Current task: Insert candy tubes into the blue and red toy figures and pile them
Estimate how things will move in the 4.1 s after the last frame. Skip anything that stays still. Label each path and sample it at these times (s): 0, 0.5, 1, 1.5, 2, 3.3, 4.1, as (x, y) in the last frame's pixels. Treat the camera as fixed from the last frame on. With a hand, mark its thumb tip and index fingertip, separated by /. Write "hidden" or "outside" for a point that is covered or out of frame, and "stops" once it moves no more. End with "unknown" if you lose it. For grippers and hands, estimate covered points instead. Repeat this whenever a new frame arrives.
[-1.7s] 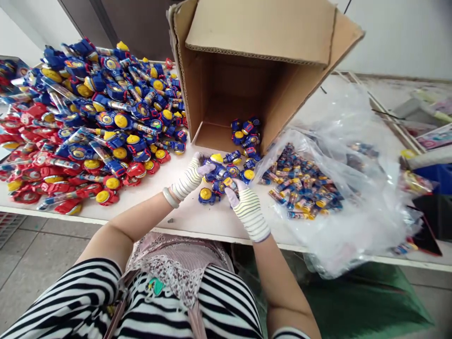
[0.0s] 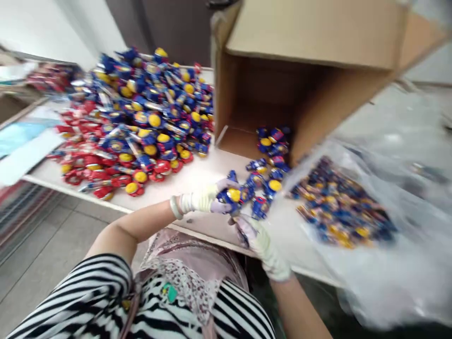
blue toy figure: (225, 200) (225, 200) (217, 193) (225, 198) (226, 202) hidden hidden
candy tube: hidden (298, 207) (250, 215) (236, 210) (239, 217) hidden hidden
candy tube: hidden hidden hidden hidden hidden (312, 214) (242, 201)
right hand: (240, 212)/(233, 220) (297, 209)/(301, 204) (249, 216)/(247, 205) (231, 211)/(232, 206) (235, 208)/(230, 220) (317, 214)/(311, 208) (237, 201)/(239, 194)

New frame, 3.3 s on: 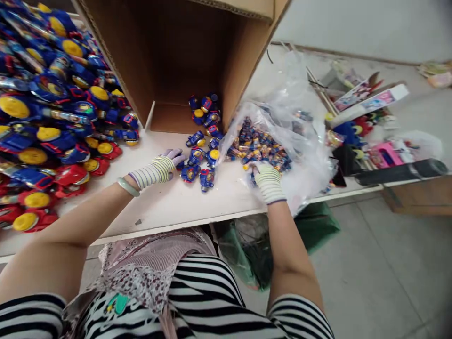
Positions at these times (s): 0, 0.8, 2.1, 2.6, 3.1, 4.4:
blue toy figure: (179, 162) (166, 168) hidden hidden hidden hidden
blue toy figure: (190, 171) (190, 171) (190, 171) (181, 169) (177, 175) hidden
candy tube: (250, 169) (191, 179) hidden hidden hidden hidden
candy tube: hidden hidden hidden (229, 160) (200, 183) hidden
left hand: (175, 174)/(185, 163) (175, 169)/(171, 164) unknown
right hand: (253, 168)/(249, 165) (185, 181)/(187, 173) (221, 181)/(218, 177) (231, 164)/(233, 158) (197, 187)/(198, 179) (245, 148)/(248, 143)

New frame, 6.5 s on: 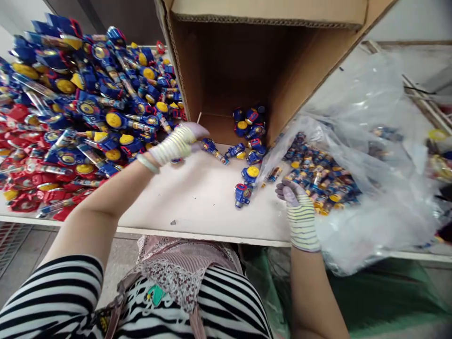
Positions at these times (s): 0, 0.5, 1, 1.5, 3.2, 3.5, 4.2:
blue toy figure: (208, 145) (169, 118) hidden hidden hidden hidden hidden
blue toy figure: (236, 152) (236, 152) (236, 152) (229, 168) hidden hidden hidden
blue toy figure: (242, 195) (242, 195) (242, 195) (242, 195) (242, 195) (242, 195) (213, 180)
left hand: (202, 135)/(202, 130) (171, 102)/(170, 95) (219, 143)/(219, 135) (222, 173)/(235, 159) unknown

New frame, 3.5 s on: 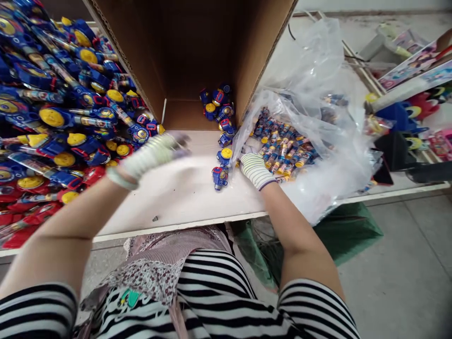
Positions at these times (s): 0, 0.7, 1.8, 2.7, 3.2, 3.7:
blue toy figure: (220, 176) (186, 166) hidden hidden hidden hidden
blue toy figure: (225, 155) (225, 155) (225, 155) (204, 165) (198, 170) (198, 173)
candy tube: hidden hidden hidden (268, 164) (222, 177) (219, 183)
left hand: (197, 155)/(196, 143) (190, 156)/(189, 154) unknown
right hand: (240, 158)/(235, 151) (205, 181)/(207, 174) (211, 174)/(207, 164) (270, 160)/(267, 156) (218, 181)/(219, 173) (213, 183)/(216, 184)

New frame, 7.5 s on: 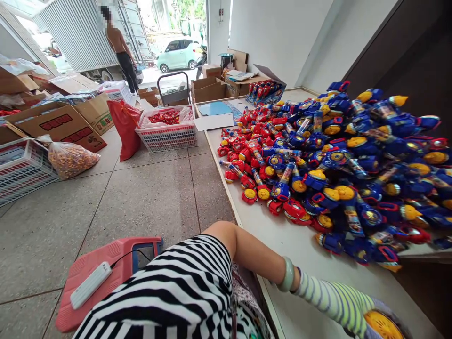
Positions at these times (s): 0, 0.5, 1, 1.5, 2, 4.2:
blue toy figure: hidden hidden (374, 309) outside outside hidden

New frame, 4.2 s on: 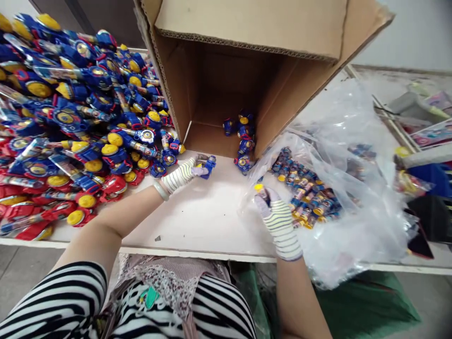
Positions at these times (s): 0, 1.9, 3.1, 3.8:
blue toy figure: (244, 163) (244, 163) (194, 203) hidden
left hand: (208, 171)/(210, 160) (230, 174)/(233, 156) (207, 194)/(205, 189) unknown
right hand: (258, 192)/(258, 184) (257, 174)/(265, 169) (206, 211)/(211, 213) (230, 204)/(226, 189)

